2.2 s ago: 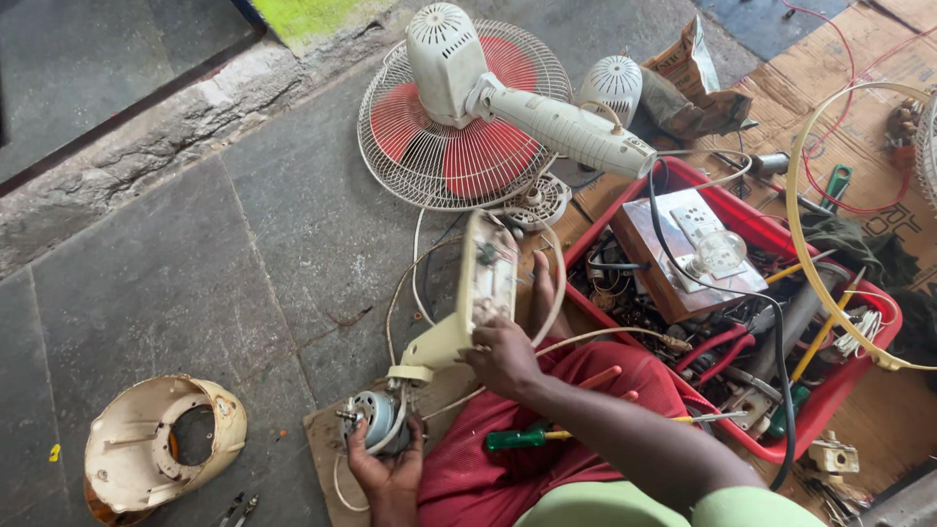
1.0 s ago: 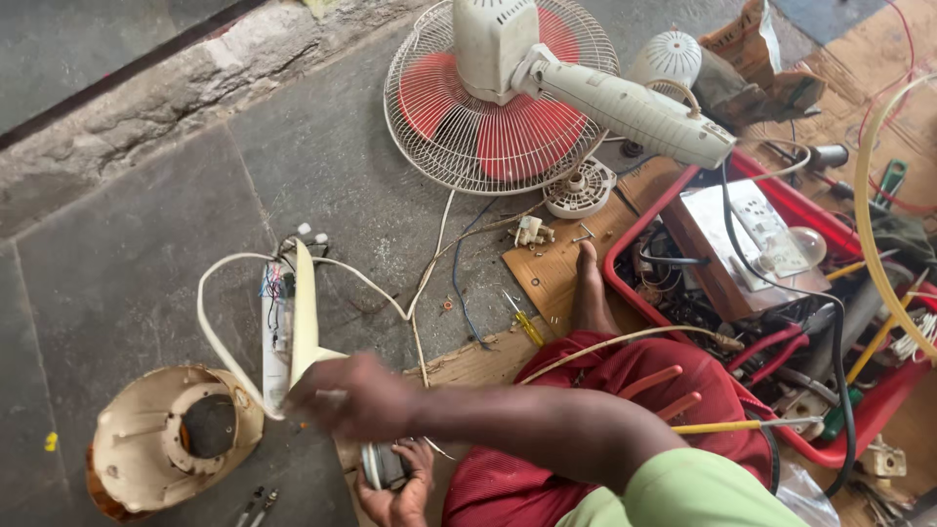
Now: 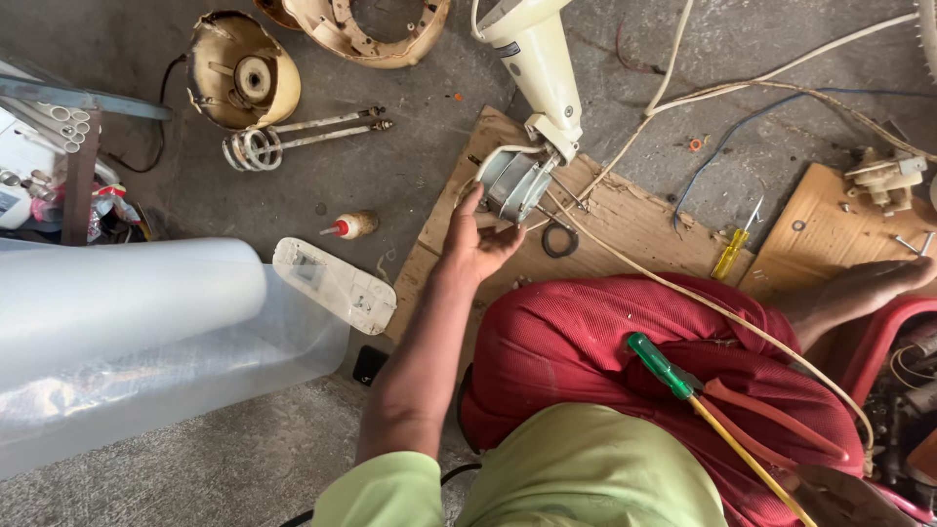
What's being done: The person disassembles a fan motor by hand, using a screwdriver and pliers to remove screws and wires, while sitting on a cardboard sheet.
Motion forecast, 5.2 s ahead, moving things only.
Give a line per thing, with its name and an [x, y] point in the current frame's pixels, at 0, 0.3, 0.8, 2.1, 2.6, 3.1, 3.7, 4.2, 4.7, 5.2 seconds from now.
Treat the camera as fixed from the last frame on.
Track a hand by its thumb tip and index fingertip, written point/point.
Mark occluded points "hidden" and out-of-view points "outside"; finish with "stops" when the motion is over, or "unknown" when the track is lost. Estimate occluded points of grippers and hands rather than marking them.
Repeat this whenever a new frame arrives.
grey metal fan motor: [514, 184] [524, 187] [533, 177] [530, 213] [547, 216] [544, 212] [528, 222] [553, 214] [556, 217] [561, 218]
cream plastic fan stand: [537, 59] [549, 63] [560, 79] [570, 115] [593, 117] [571, 136] stops
red-handled pliers: [747, 413] [747, 413] [747, 413] [750, 434] [668, 302] [616, 263] [589, 261] [629, 265] [640, 272] [645, 271]
left hand: [478, 182]/[500, 210] [517, 179]/[498, 170] [557, 199]/[526, 167] [540, 253]/[515, 172] [557, 182]/[548, 183] [552, 176]/[542, 184] [526, 169]/[526, 171] [553, 170]/[547, 181] stops
right hand: [807, 452]/[837, 448] [777, 495]/[814, 494] [809, 518]/[801, 475] [769, 501]/[764, 493] [660, 357]/[663, 341] [631, 329]/[619, 303] [591, 311]/[594, 264] [629, 330]/[648, 307] [654, 331]/[658, 308] [648, 335]/[676, 293]

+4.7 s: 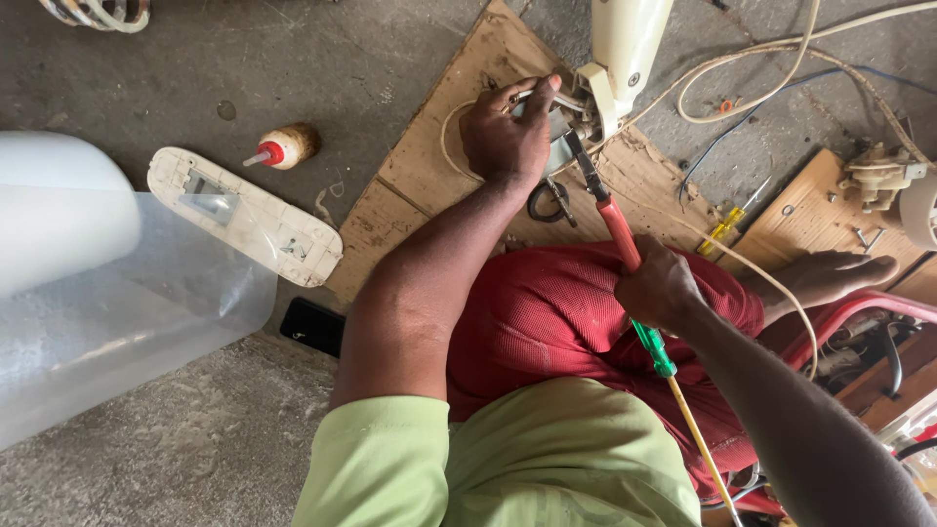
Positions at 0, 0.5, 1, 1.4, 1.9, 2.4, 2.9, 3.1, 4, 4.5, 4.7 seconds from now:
grey metal fan motor: [543, 141] [552, 144] [545, 136] [545, 139] [545, 141] [544, 140] [544, 140] [544, 143] [538, 112] [509, 71] [502, 62]
red-handled pliers: [608, 209] [614, 209] [612, 199] [618, 200] [617, 199] [613, 204] [613, 203] [619, 200] [719, 325] [702, 376] [691, 380]
left hand: [556, 80]/[538, 88] [556, 79]/[539, 88] [552, 77]/[535, 87] [558, 79]/[541, 89] [555, 81]/[538, 87] [555, 83]/[542, 90] [551, 84]/[539, 89] [550, 84]/[541, 90] [544, 88]/[530, 52] [502, 19]/[517, 54] [475, 23]/[511, 116]
right hand: [627, 280]/[628, 253] [617, 283]/[652, 241] [632, 292]/[615, 257] [651, 282]/[631, 241] [657, 277]/[648, 198] [637, 287]/[636, 249] [628, 286]/[627, 231] [659, 273]/[648, 206] [734, 449]/[727, 401] [731, 476]/[721, 448] [713, 470]/[707, 457]

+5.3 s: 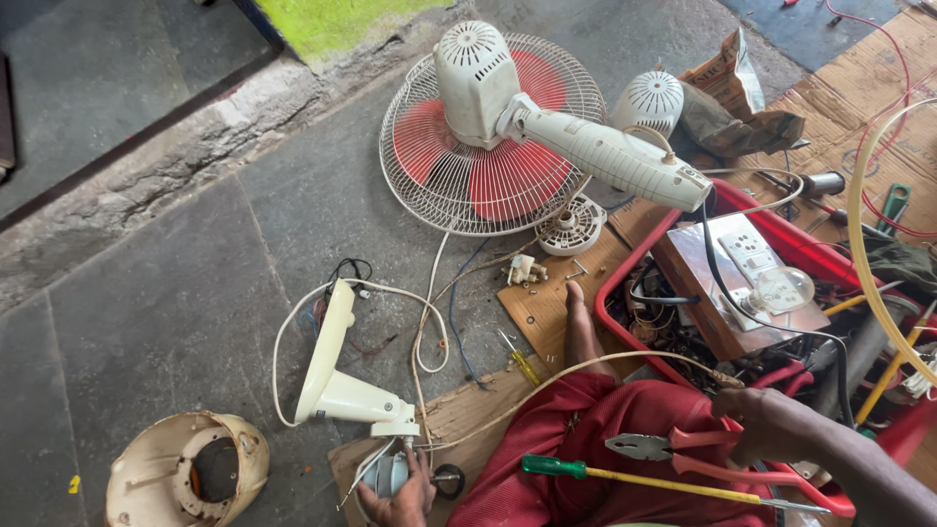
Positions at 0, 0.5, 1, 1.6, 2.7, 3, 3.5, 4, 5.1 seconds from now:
grey metal fan motor: [388, 476] [388, 479] [366, 471] [363, 518] [380, 507] [389, 501] stops
cream plastic fan stand: [337, 384] [337, 384] [337, 384] [305, 439] [341, 412] [371, 399] stops
long screwdriver with green handle and yellow shaft: [659, 483] [638, 462] [599, 445] [598, 467] [510, 399] [441, 378] [418, 389] [427, 376] [422, 368]
left hand: [356, 491]/[431, 479] [356, 499]/[430, 482] [339, 498]/[384, 459] outside/[338, 516] outside/[357, 491] [341, 525]/[369, 483] stops
right hand: [739, 464]/[714, 414] [593, 487]/[584, 460] [593, 424]/[585, 419] [519, 456]/[513, 428] [433, 376]/[406, 334] [435, 354]/[419, 327] [430, 340]/[425, 333] [446, 329]/[436, 325] [437, 328]/[427, 325]

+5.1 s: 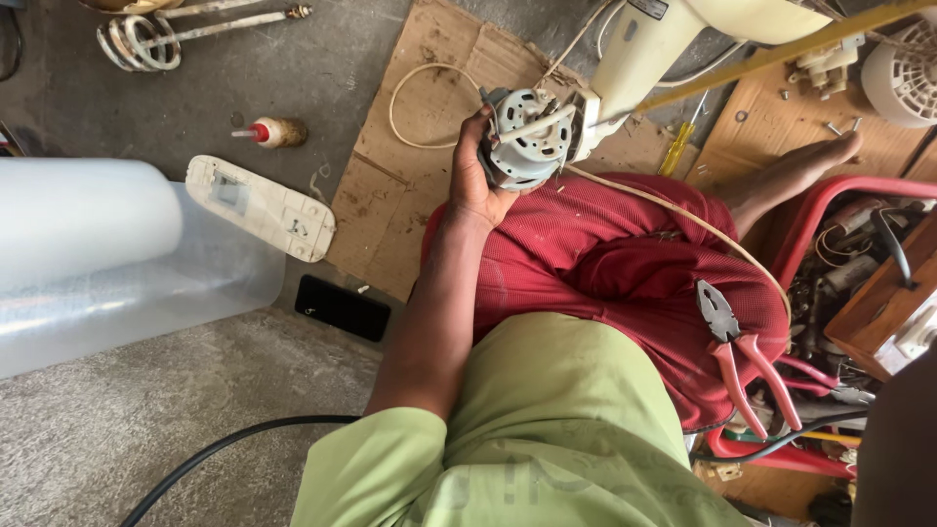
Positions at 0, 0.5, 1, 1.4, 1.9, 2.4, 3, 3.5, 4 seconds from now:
cream plastic fan stand: [656, 29] [664, 32] [659, 25] [661, 25] [657, 27] [656, 35] [651, 41] [641, 47] [635, 57]
long screwdriver with green handle and yellow shaft: [776, 54] [793, 90] [736, 93] [778, 57] [766, 50] [729, 34] [727, 18] [659, 26] [669, 4]
right hand: [901, 24]/[875, 5] [882, 29]/[863, 13] [844, 47]/[832, 31] [863, 23]/[852, 7] [842, 9]/outside outside outside outside outside

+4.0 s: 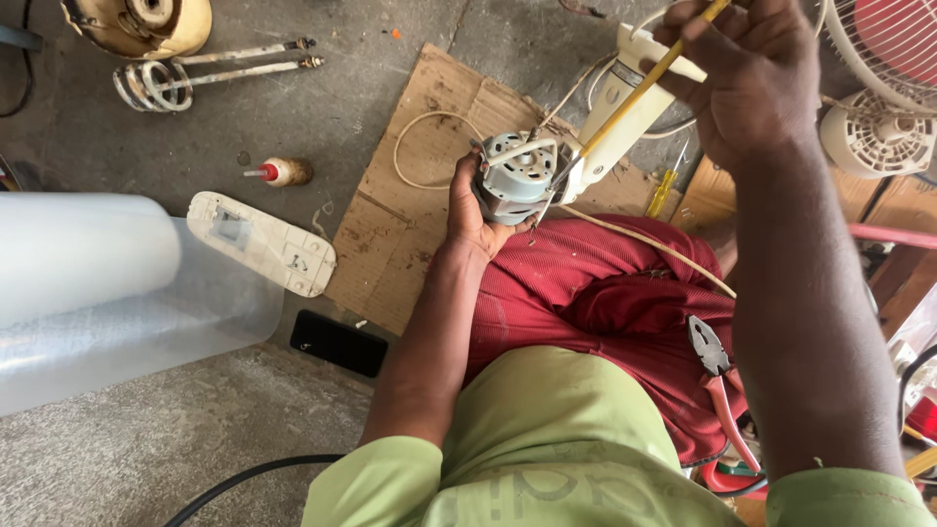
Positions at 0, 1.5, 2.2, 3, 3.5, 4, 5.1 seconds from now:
cream plastic fan stand: [630, 100] [629, 106] [628, 107] [626, 108] [622, 120] [624, 117] [650, 85]
long screwdriver with green handle and yellow shaft: [666, 62] [645, 67] [646, 68] [651, 78] [640, 76] [653, 71] [794, 121]
right hand: [688, 30]/[702, 5] [646, 44]/[666, 25] [645, 55]/[662, 31] [639, 63]/[659, 28] [645, 79]/[660, 43] [628, 69]/[653, 39] [788, 120]/[819, 64]

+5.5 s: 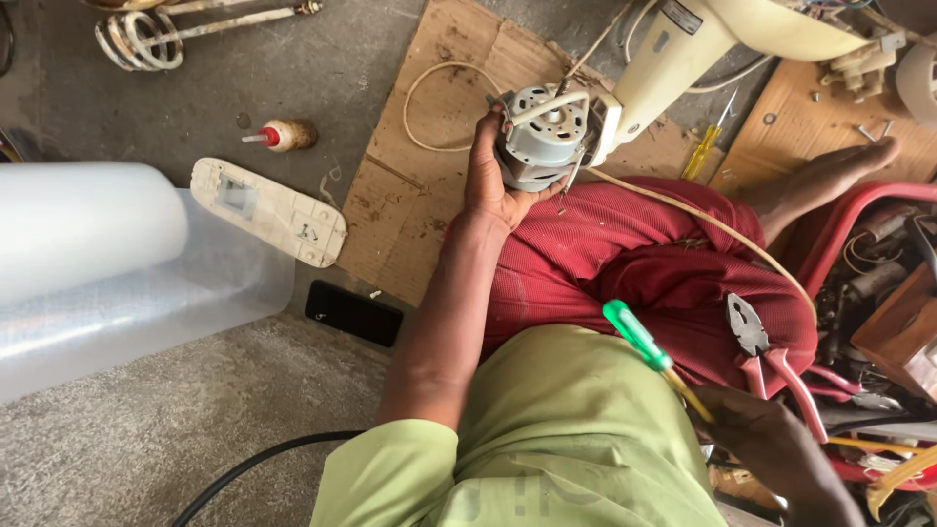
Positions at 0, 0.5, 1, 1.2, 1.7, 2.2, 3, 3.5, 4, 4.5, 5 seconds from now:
grey metal fan motor: [543, 138] [538, 135] [532, 140] [533, 136] [531, 143] [554, 143] [549, 136] [556, 136] [557, 136] [526, 147] [494, 149]
cream plastic fan stand: [688, 41] [699, 29] [691, 34] [689, 31] [690, 41] [719, 35] [724, 13] [727, 22] [722, 18] [738, 34] [637, 133]
long screwdriver with green handle and yellow shaft: [691, 398] [681, 343] stops
left hand: [488, 109]/[529, 108] [485, 104]/[530, 100] [482, 109]/[527, 106] [480, 111]/[523, 107] [487, 117]/[528, 108] [508, 126]/[522, 115] [497, 119]/[526, 101] [510, 124]/[522, 112] [514, 121]/[527, 102] [479, 120]/[506, 104] [523, 94]/[480, 43]
right hand: [706, 420]/[693, 394] [589, 164]/[608, 162] [572, 162]/[575, 145] [637, 109]/[636, 107] [575, 169]/[559, 161] [588, 149]/[567, 150] [729, 107]/[736, 99] [827, 111]/[829, 109] [764, 88]/[747, 73] [653, 85]/[676, 53] [585, 123]/[545, 104]

